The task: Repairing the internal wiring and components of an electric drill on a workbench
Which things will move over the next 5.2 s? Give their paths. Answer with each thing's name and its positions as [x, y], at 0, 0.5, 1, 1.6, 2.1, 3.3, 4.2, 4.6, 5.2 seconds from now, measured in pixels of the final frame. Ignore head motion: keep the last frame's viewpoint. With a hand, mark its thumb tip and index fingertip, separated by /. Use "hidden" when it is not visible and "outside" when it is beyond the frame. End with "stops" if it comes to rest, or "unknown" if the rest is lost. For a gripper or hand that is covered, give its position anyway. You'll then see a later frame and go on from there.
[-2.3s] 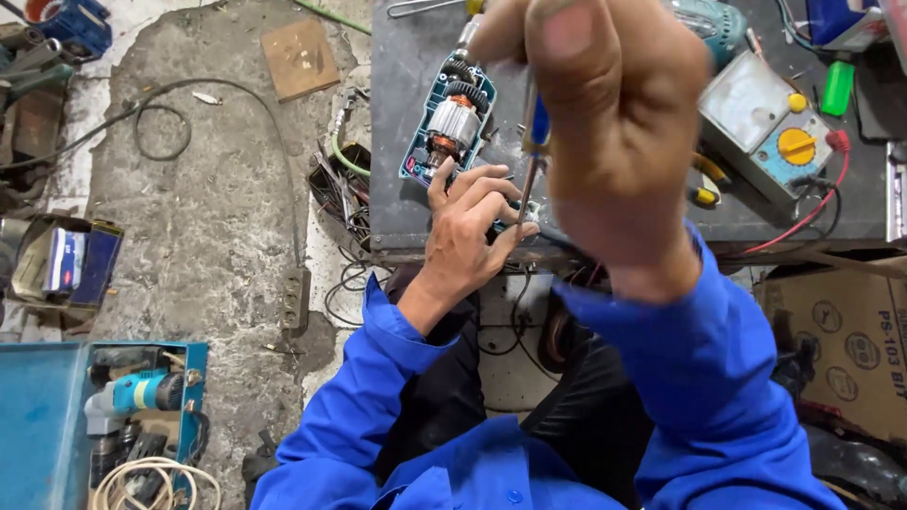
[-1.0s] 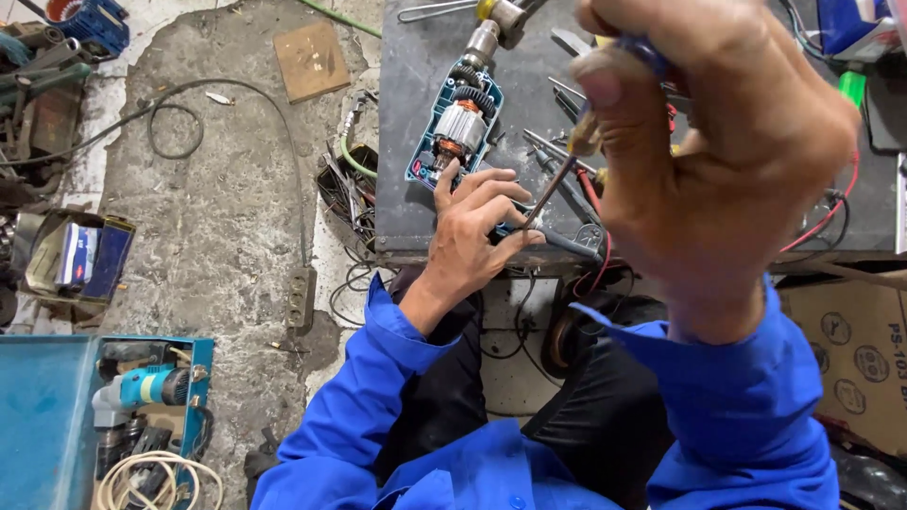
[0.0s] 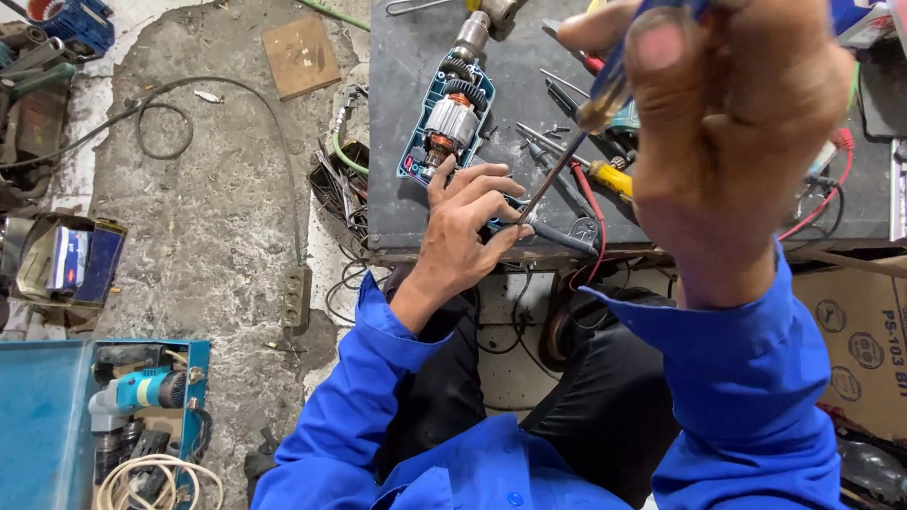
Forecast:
long screwdriver with blue handle: [595, 116] [595, 128] [603, 125] [598, 113] [570, 101] [709, 75] [610, 98] [599, 118] [588, 138]
left hand: [533, 228]/[511, 228] [532, 229]/[516, 226] [532, 231]/[523, 224] [535, 228]/[518, 226] [541, 224]/[510, 225] [545, 231]/[511, 227] [552, 213]/[526, 217] [548, 182]/[531, 166] [531, 191]/[527, 180]
right hand: [651, 27]/outside [574, 76]/outside [575, 104]/[682, 19] [633, 34]/outside [510, 155]/[505, 118] [627, 120]/[633, 88] [624, 130]/[619, 130] [617, 144]/[617, 137] [610, 160]/[613, 149]

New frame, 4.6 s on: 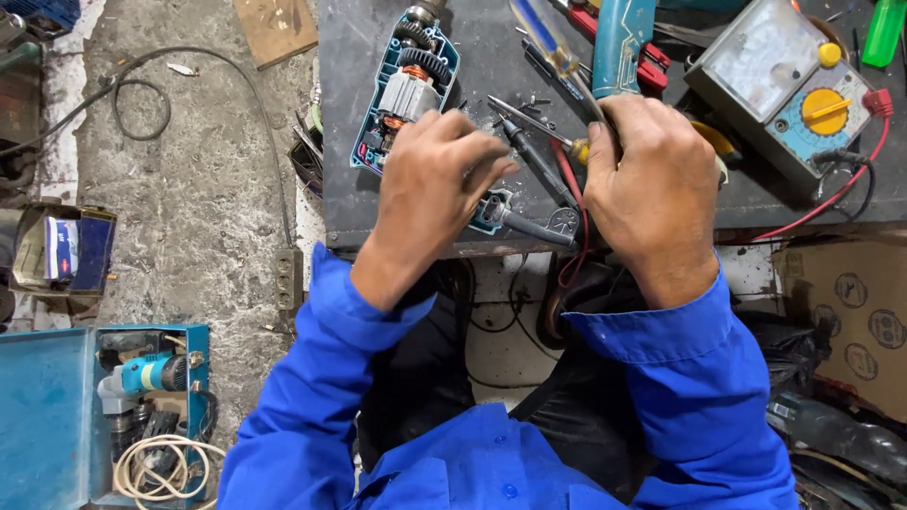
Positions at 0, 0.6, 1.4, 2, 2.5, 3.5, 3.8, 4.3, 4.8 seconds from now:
long screwdriver with blue handle: [581, 88] [571, 111] [571, 117] [581, 125] stops
grey power cord with plug: [541, 231] [541, 231] [541, 231] [523, 223] [522, 225] [517, 218] [508, 216] [496, 244] [505, 274]
small cord clamp: [496, 207] [496, 207] [498, 207] [499, 207] [502, 173] [508, 159] stops
left hand: [517, 172]/[498, 153] [496, 184]/[492, 171] [505, 231]/[500, 196] [506, 216]/[499, 199] [512, 166]/[500, 166] [479, 218]/[479, 196] [475, 220]/[482, 196] [457, 212]/[474, 205] [471, 223]/[471, 220]
right hand: [596, 125]/[597, 115] [593, 141]/[596, 127] [554, 161]/[553, 143] [518, 244]/[526, 217] [513, 244]/[520, 213] [507, 234]/[531, 226] [498, 232]/[525, 229] [478, 246]/[493, 236] [498, 287]/[515, 274]

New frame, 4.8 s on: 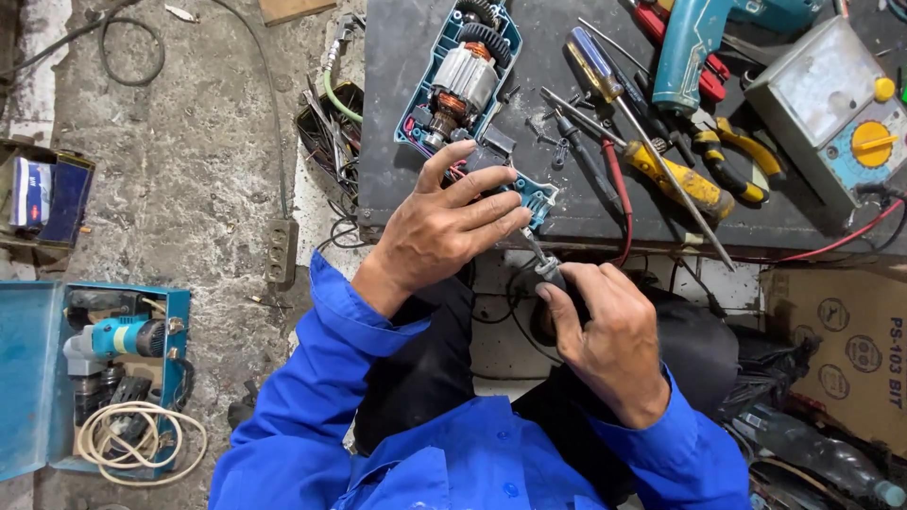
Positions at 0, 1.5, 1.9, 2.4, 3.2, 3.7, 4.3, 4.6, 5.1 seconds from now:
grey power cord with plug: [548, 272] [534, 251] [535, 279] [531, 280] [503, 263] [498, 261] [503, 266] [497, 261] [480, 256]
left hand: [526, 217]/[523, 213] [523, 214]/[516, 219] [516, 217]/[521, 220] [511, 207]/[521, 200] [478, 221]/[486, 230] [478, 211]/[481, 230] [481, 208]/[488, 231] [495, 256]/[484, 246] [474, 250]/[490, 260]
right hand: [542, 284]/[559, 273] [528, 253]/[532, 242] [537, 248]/[524, 246] [528, 260]/[521, 246] [496, 274]/[503, 256] [499, 272]/[486, 282] [506, 276]/[487, 285] [495, 272]/[485, 265] [515, 245]/[499, 233]

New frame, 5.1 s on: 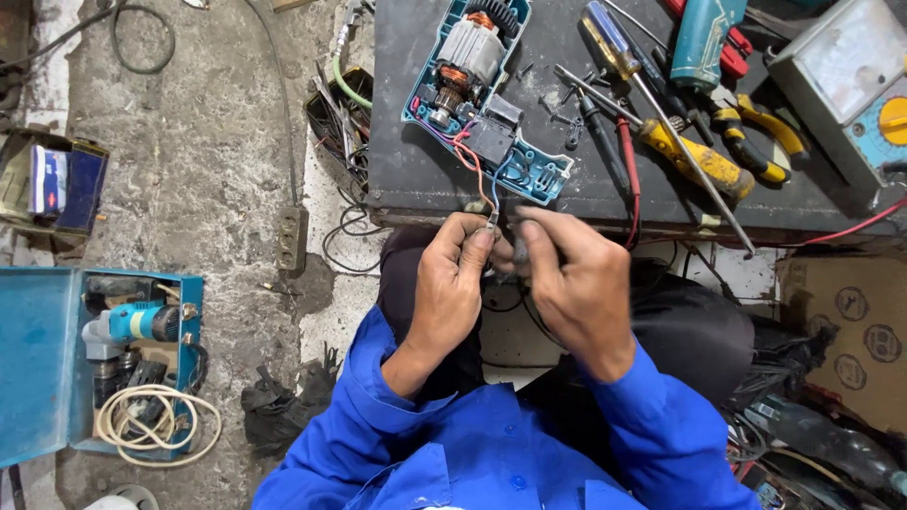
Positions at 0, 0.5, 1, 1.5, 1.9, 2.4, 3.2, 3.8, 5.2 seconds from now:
grey power cord with plug: [492, 234] [484, 236] [486, 234] [492, 232] [494, 234] [495, 229] [498, 225] [504, 236] [516, 238]
left hand: [486, 227]/[503, 238] [471, 240]/[490, 213] [477, 237]/[492, 223] [476, 237]/[494, 226] [485, 239]/[497, 234] [484, 228]/[502, 230] [490, 225]/[503, 227] [509, 244]/[508, 252] [520, 247]/[505, 262]
right hand: [528, 221]/[512, 209] [516, 210]/[494, 196] [522, 208]/[506, 198] [517, 193]/[499, 197] [507, 193]/[495, 202] [511, 200]/[503, 211] [512, 204]/[492, 189] [509, 203]/[502, 188] [497, 202]/[526, 210]

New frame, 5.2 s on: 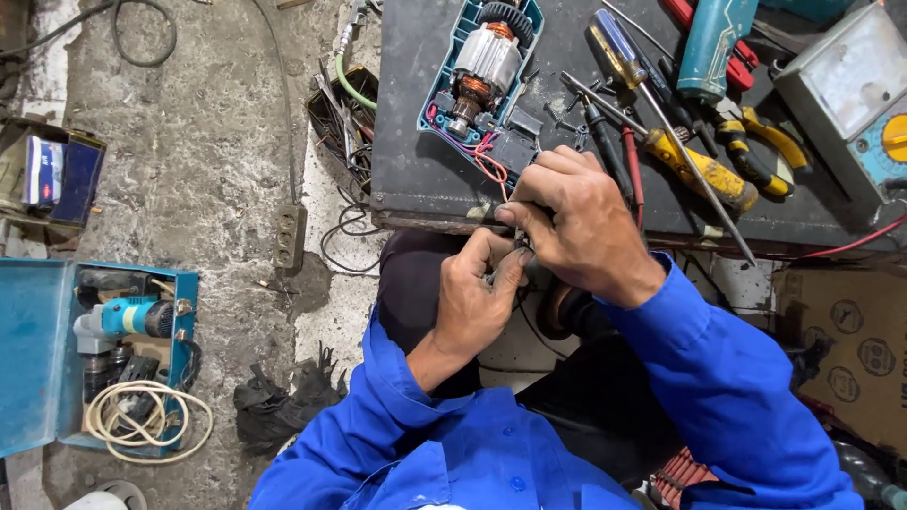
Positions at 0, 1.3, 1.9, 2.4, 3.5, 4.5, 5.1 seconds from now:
grey power cord with plug: [522, 244] [541, 276] [603, 283] [536, 258] [521, 413] [622, 368] [591, 319]
left hand: [526, 253]/[510, 268] [542, 254]/[539, 245] [523, 297]/[527, 277] [572, 317]/[582, 330] [621, 422]/[644, 420] [601, 417]/[625, 351] [561, 296]/[567, 310]
right hand: [504, 207]/[533, 216] [557, 290]/[556, 247] [582, 307]/[587, 290] [594, 340]/[579, 291] [712, 427]/[604, 352] [695, 360]/[660, 344] [647, 345]/[648, 325]

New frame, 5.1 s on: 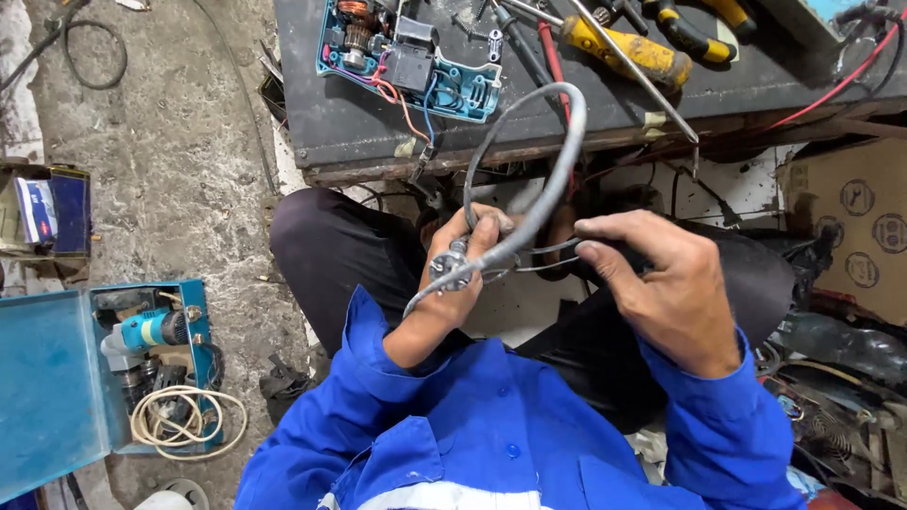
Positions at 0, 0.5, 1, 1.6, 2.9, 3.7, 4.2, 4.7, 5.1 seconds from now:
grey power cord with plug: [524, 234] [532, 267] [494, 269] [521, 234] [516, 260] [434, 211] [397, 177] [405, 176] [406, 178]
red and black multimeter probes: [544, 57] [544, 57] [544, 57] [544, 57] [544, 57] [519, 47] [533, 41] [487, 169] [478, 179]
left hand: [492, 216]/[507, 232] [519, 248]/[542, 256] [520, 255]/[507, 248] [488, 301]/[484, 307] [515, 258]/[527, 263] [415, 225]/[426, 173] [382, 190]/[391, 150] [380, 182]/[399, 167] [390, 180]/[401, 175]
right hand: [580, 247]/[580, 226] [612, 257]/[596, 209] [498, 300]/[494, 222] [516, 204]/[545, 173] [657, 233]/[626, 206] [524, 80]/[524, 44] [531, 55]/[522, 23] [475, 168]/[468, 152] [467, 177]/[463, 161]

